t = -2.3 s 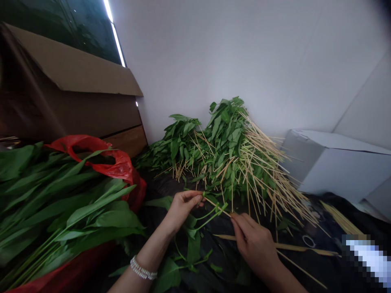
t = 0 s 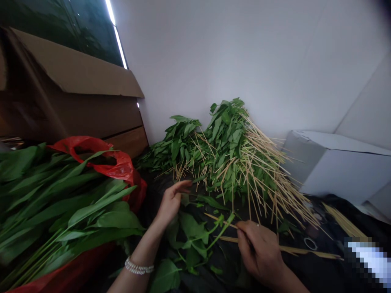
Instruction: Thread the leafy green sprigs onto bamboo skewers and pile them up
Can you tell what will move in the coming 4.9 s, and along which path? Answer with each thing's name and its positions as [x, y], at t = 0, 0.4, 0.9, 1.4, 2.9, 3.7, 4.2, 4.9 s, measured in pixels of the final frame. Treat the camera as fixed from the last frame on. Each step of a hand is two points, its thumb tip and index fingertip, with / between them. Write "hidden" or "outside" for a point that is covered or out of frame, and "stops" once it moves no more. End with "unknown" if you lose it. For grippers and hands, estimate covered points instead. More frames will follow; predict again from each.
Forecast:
bamboo skewer with leafy sprigs: [236, 227] [233, 232] [232, 220] [232, 217] [230, 221] [256, 201] [249, 205] [239, 211]
leafy green sprig: [182, 198] [184, 195] [189, 195] [197, 208] [199, 218] hidden hidden hidden
sprig with broad leaves: [175, 271] [175, 271] [175, 271] [175, 271] [175, 271] [175, 271] [179, 264] [192, 230]
left hand: [183, 196]/[192, 182] [202, 205]/[207, 200] [198, 195]/[201, 192] [201, 194]/[202, 192] [209, 205]/[209, 205] [215, 229]/[211, 228] [207, 263]/[207, 256] [205, 196]/[204, 196]
right hand: [241, 233]/[234, 231] [236, 236]/[229, 234] [235, 226]/[229, 221] [237, 223]/[230, 218] [234, 226]/[227, 220] [259, 209]/[254, 203] [252, 211]/[247, 206] [244, 219]/[237, 212]

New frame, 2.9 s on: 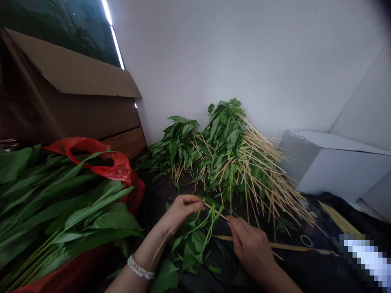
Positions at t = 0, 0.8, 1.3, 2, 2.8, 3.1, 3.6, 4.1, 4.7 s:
bamboo skewer with leafy sprigs: [228, 220] [253, 200] [246, 204] [236, 210] [230, 216] [229, 216] [229, 217] [228, 218] [230, 216]
sprig with broad leaves: [173, 271] [173, 271] [177, 264] [188, 230] [194, 227] [194, 227] [194, 228] [195, 228] [197, 229]
left hand: [207, 205]/[207, 205] [213, 228]/[209, 228] [205, 262]/[205, 255] [202, 196]/[202, 196] [200, 200]/[199, 196] [200, 198]/[199, 196] [201, 200]/[200, 198] [205, 206]/[203, 203] [208, 203]/[204, 200]
right hand: [232, 225]/[225, 219] [256, 208]/[251, 202] [248, 210]/[244, 206] [241, 218]/[234, 211] [234, 222]/[226, 213] stops

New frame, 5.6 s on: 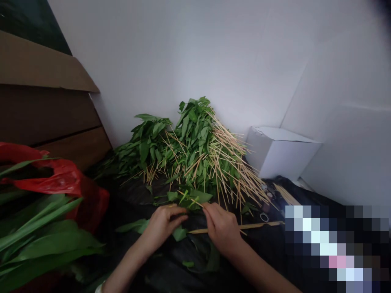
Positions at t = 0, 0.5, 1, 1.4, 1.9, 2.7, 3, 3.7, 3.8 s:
bamboo skewer with leafy sprigs: [203, 206] [205, 206] [202, 209] [201, 211] [200, 212] [199, 213] [199, 214] [195, 214] [193, 205]
leafy green sprig: [147, 227] [164, 220] [166, 219] [168, 219] [169, 220] [170, 221] [171, 222] [168, 219] [159, 206]
left hand: [187, 217]/[191, 214] [155, 186]/[160, 182] [165, 196]/[164, 193] [166, 194]/[168, 189] [172, 200]/[174, 196] [174, 202]/[173, 200] [175, 206]/[175, 202] [179, 209]/[180, 201] [170, 198]/[170, 192]
right hand: [207, 210]/[200, 207] [209, 208]/[203, 206] [206, 215]/[200, 209] [205, 217]/[198, 212] [205, 218]/[198, 211] [204, 219]/[197, 213] [204, 220]/[196, 214] [201, 221]/[195, 211] [204, 217]/[198, 208]

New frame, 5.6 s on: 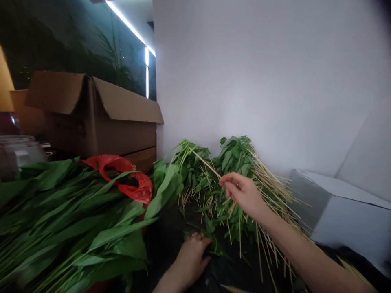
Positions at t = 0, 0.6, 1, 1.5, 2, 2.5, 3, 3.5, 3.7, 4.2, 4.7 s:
small leaf scraps: [210, 230] [210, 230] [210, 230] [210, 230] [203, 217] [186, 231] [196, 236] [192, 241] [191, 242] [198, 246] [185, 272]
single green leaf with stalk: hidden hidden hidden outside outside outside outside outside outside [214, 262] [214, 250]
left hand: [207, 259]/[213, 246] [209, 262]/[214, 251] [202, 240]/[210, 235] [205, 245]/[209, 240] [195, 220]/[197, 218] [185, 207]/[185, 210] [201, 217]/[201, 219] [191, 213]/[195, 215] [189, 211]/[194, 213] [210, 260]/[207, 267] [183, 282]/[185, 282]
right hand: [226, 182]/[219, 183] [207, 173]/[210, 170] [205, 171]/[207, 169] [238, 245]/[234, 251] [228, 230]/[224, 233] [208, 231]/[205, 232] [208, 226]/[206, 233] [257, 265]/[251, 267] outside [224, 268]/[221, 269] [228, 262]/[228, 265]

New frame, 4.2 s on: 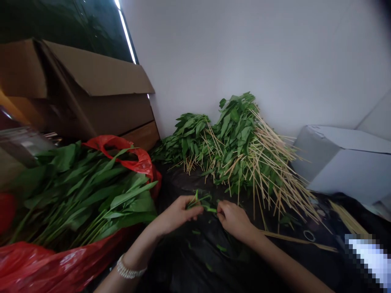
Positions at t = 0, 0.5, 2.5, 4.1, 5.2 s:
small leaf scraps: [197, 201] [190, 217] hidden hidden hidden
bunch of long leafy stems: hidden hidden [71, 202] outside [191, 195]
left hand: [205, 210]/[204, 214] [188, 223]/[190, 223] [49, 245]/[52, 225] [141, 188]/[147, 187] [202, 220]/[209, 228]

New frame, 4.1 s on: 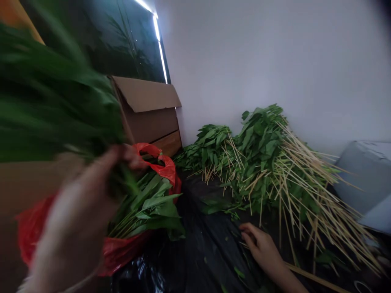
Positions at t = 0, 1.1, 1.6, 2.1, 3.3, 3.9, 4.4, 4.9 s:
bunch of long leafy stems: [73, 110] [211, 204] [210, 205] [215, 203] [219, 205] [219, 206] [217, 200] [218, 207]
left hand: [168, 192]/[172, 191] [220, 233]/[227, 242] unknown
right hand: [242, 232]/[238, 231] [248, 208]/[242, 210] [239, 205]/[234, 206] [242, 210]/[242, 219] [244, 215]/[248, 229] [245, 217]/[250, 233] [250, 216]/[257, 231] [245, 217]/[251, 234]

